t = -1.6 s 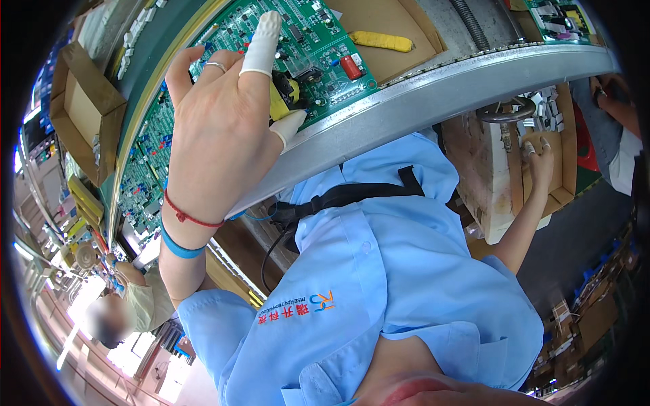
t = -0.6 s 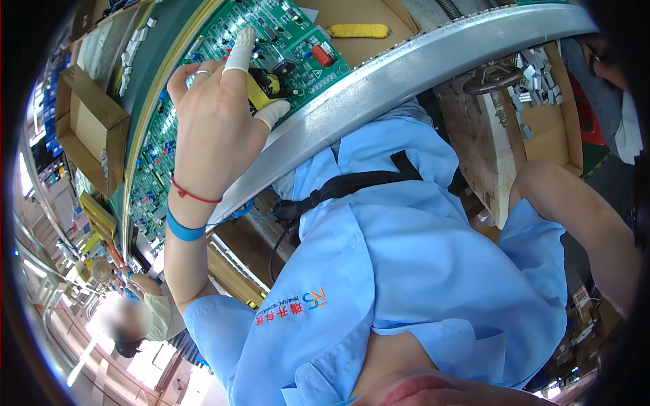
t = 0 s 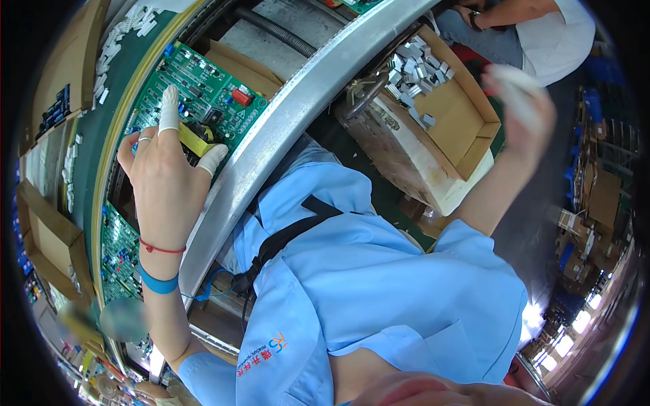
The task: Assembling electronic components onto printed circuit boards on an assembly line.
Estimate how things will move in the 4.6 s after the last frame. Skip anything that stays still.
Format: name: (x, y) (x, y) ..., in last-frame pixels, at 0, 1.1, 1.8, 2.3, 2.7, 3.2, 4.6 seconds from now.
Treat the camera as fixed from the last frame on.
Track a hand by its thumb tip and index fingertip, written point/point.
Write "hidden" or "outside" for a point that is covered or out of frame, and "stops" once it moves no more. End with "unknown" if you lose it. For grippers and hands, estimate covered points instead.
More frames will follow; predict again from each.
yellow and black transformer: (195, 140) (244, 94) stops
silver heat sink: hidden outside (147, 306) (149, 299) (153, 299) (154, 298) (156, 270)
left hand: (211, 151)/(172, 90) (144, 318)/(118, 319) (182, 339)/(165, 342) (187, 340)/(172, 344) (186, 339)/(171, 342) (186, 337)/(171, 341) (272, 373)/(269, 374)
right hand: (507, 87)/(499, 73) outside (149, 297)/(139, 308) (155, 292)/(142, 303) (158, 293)/(147, 301) (157, 292)/(147, 301) (161, 260)/(155, 266)

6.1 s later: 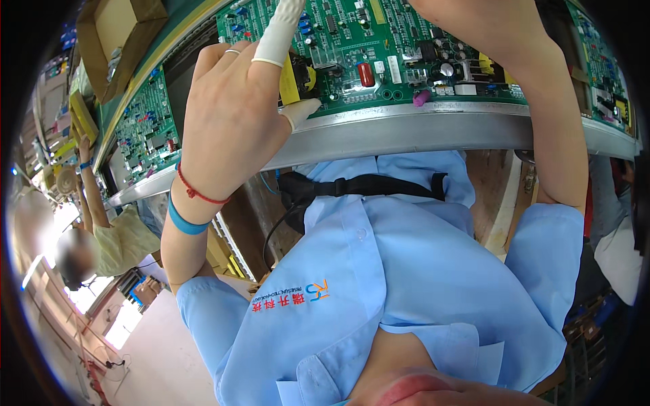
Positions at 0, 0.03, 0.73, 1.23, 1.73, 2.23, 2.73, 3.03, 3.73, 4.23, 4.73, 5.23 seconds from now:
green circuit board: (315, 51) (315, 51) (315, 51) (315, 51) (302, 33) (378, 23) (448, 20) (533, 31) hidden hidden hidden hidden
green circuit board: (150, 124) (150, 124) (150, 124) (150, 124) (150, 124) (150, 124) (150, 124) (150, 124) (150, 124) (150, 124) (163, 125) (215, 81)
green circuit board: hidden hidden hidden hidden hidden hidden hidden hidden hidden (130, 156) (132, 141) (147, 120)
left hand: (301, 100)/(308, 4) (302, 101)/(310, 6) (283, 104)/(293, 53) (309, 108)/(300, 17) (204, 83)/(203, 58) (272, 69)/(260, 23) (370, 48)/outside (404, 69)/outside (148, 139)/(133, 100) (113, 183)/(103, 187) (134, 138)/(125, 130) (166, 111)/(162, 99)
right hand: outside outside outside outside (337, 114)/(307, 93) (315, 177)/(301, 155) (374, 129)/(363, 96) (458, 109)/(455, 91) (587, 92)/(586, 93) unknown

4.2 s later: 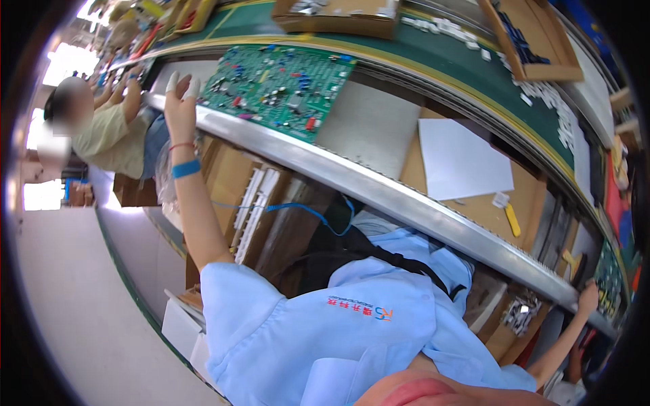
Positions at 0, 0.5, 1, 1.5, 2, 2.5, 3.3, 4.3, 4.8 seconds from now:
green circuit board: (300, 91) (287, 93) (375, 116) (488, 173) stops
green circuit board: (234, 79) (239, 70) (297, 78) (402, 109) (378, 115) stops
white plastic connector: hidden hidden hidden hidden hidden (530, 96) (439, 175) (448, 179) (448, 179)
long white plastic connector: hidden hidden hidden hidden hidden (544, 116) (486, 118) (490, 122) (490, 122)
left hand: (198, 79)/(182, 70) (240, 70)/(238, 55) (314, 87)/(316, 75) (439, 143)/(447, 104) (512, 103)/(510, 97) (525, 90)/(520, 88) (439, 171)/(426, 172) (507, 118)/(503, 113) (519, 88)/(513, 86)
right hand: (589, 287)/(590, 284) (602, 248)/(603, 243) (554, 116)/(552, 100) (547, 121)/(545, 113) (550, 123)/(549, 118) (544, 118)/(542, 115) (498, 118)/(494, 115) (544, 113)/(541, 109) (545, 109)/(544, 102)

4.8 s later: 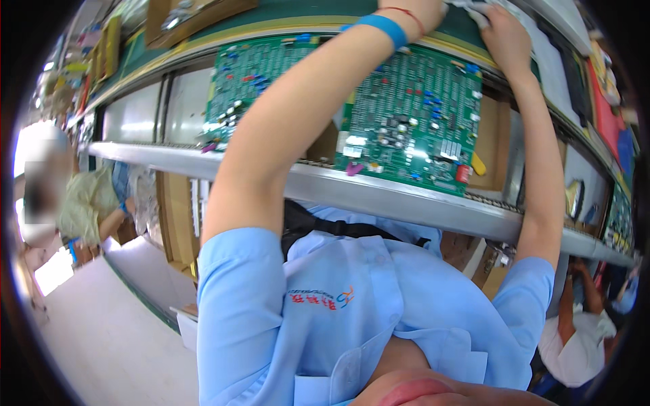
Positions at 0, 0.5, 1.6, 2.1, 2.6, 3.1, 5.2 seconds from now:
white plastic connector: hidden (184, 81) (199, 136) stops
long white plastic connector: hidden hidden (247, 33) (234, 51) stops
left hand: outside (196, 79)/(199, 71) (188, 119)/(191, 120) (189, 127)/(190, 125) (178, 132)/(186, 126) (166, 130)/(175, 125) outside
right hand: (478, 16)/(475, 8) (494, 25)/(487, 11) (270, 25)/(273, 19) (251, 39)/(255, 38) (294, 6)/(302, 5) (570, 114)/(572, 92) (385, 148)/(378, 126)

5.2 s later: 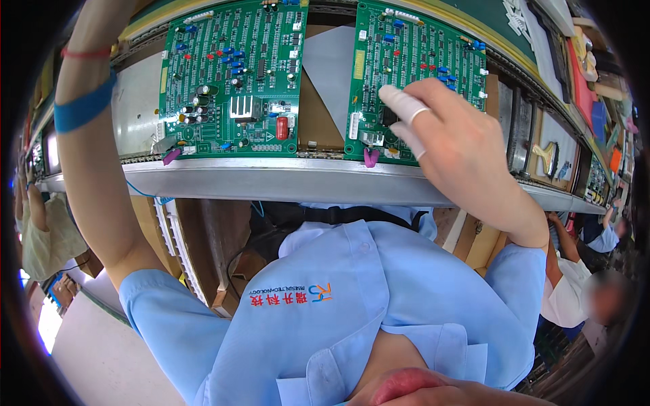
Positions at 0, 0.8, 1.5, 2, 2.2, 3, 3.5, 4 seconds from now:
small silver metal component: hidden (369, 66) (371, 97) (371, 114) (371, 120) (373, 129) (370, 136) hidden
right hand: (408, 127)/(402, 103) (452, 86)/(442, 62) (467, 85)/(461, 66) (468, 94)/(465, 63) (464, 101)/(462, 71) (466, 94)/(469, 75) (465, 91)/(467, 71) (478, 80)/(477, 63)

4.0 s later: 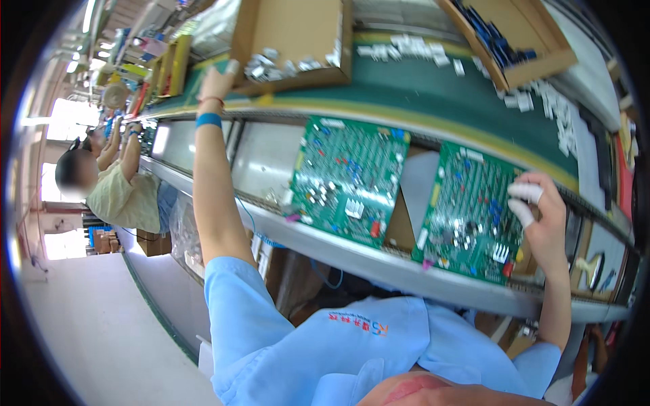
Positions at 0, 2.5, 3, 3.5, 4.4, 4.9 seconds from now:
left hand: (235, 61)/(216, 66) (290, 183)/(301, 154) (293, 189)/(305, 156) (288, 188)/(304, 172) (452, 55)/(452, 55) (440, 63)/(444, 56)

